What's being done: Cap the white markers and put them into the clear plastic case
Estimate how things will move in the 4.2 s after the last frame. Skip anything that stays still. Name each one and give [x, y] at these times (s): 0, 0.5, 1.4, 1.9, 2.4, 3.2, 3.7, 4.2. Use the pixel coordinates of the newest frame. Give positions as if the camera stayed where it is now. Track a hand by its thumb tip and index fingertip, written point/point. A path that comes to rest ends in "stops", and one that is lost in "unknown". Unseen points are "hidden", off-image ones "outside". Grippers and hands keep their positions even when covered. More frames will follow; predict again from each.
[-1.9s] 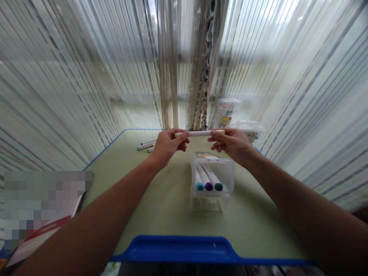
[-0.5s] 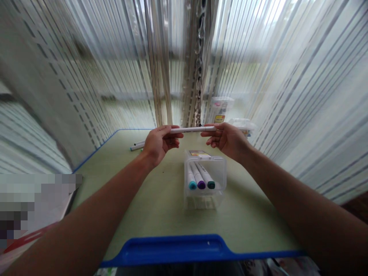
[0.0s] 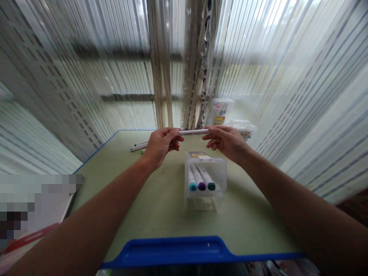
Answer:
left hand: [180, 130]/[182, 132] [187, 133]/[183, 137] [173, 130]/[180, 130] [187, 134]/[183, 134] [185, 132]/[182, 132] [172, 128]/[180, 128] [179, 129]/[181, 131] [184, 132]/[182, 134]

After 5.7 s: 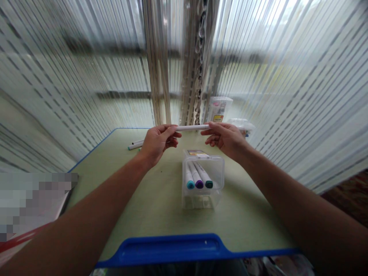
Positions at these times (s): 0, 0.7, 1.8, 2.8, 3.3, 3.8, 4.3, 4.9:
white marker with yellow ends: [193, 127] [191, 130] [193, 129] [192, 123] [194, 129] [200, 136] [200, 137] [186, 124]
left hand: [178, 129]/[179, 129] [180, 129]/[178, 130] [187, 130]/[183, 127] [185, 118]/[185, 117] [194, 132]/[190, 126] [205, 143]/[205, 133] [206, 145]/[204, 133] [182, 121]/[181, 120]
right hand: [208, 123]/[205, 128] [204, 129]/[203, 130] [203, 130]/[203, 130] [204, 130]/[202, 128] [198, 140]/[197, 133] [196, 139]/[192, 134] [196, 141]/[191, 134] [197, 138]/[196, 132]

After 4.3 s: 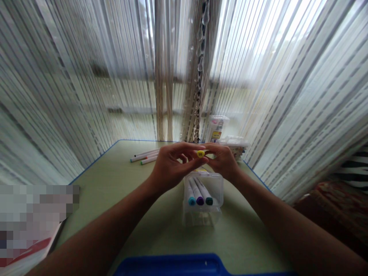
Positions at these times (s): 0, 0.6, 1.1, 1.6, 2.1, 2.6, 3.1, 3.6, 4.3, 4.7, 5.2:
white marker with yellow ends: [201, 154] [189, 141] [198, 143] [196, 152] [197, 156] [195, 154] [200, 145] [202, 144] [202, 143] [213, 151] [259, 207]
left hand: [207, 162]/[205, 151] [185, 140]/[184, 137] [184, 147]/[181, 144] [191, 159]/[192, 156] [189, 159]/[193, 160] [186, 156]/[191, 153] [184, 152]/[186, 148] [186, 151]/[187, 146] [187, 151]/[186, 150] [187, 153]/[189, 146] [182, 151]/[186, 145]
right hand: [197, 156]/[193, 150] [198, 154]/[197, 148] [202, 150]/[203, 143] [199, 161]/[198, 148] [197, 170]/[200, 156] [197, 167]/[197, 154] [203, 150]/[203, 143] [209, 141]/[209, 142] [207, 143]/[206, 140] [231, 161]/[228, 149] unknown

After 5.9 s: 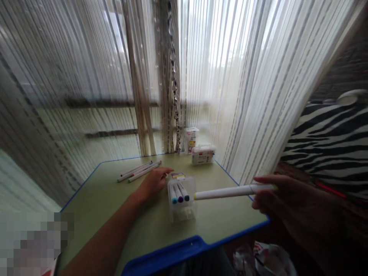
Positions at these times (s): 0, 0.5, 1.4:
white marker with yellow ends: [235, 191] [206, 205] [191, 194]
left hand: [166, 177]/[174, 173] [167, 174]/[175, 174] [171, 171]/[175, 177]
right hand: [257, 192]/[252, 182] [232, 230]/[215, 213] [197, 208]/[191, 203]

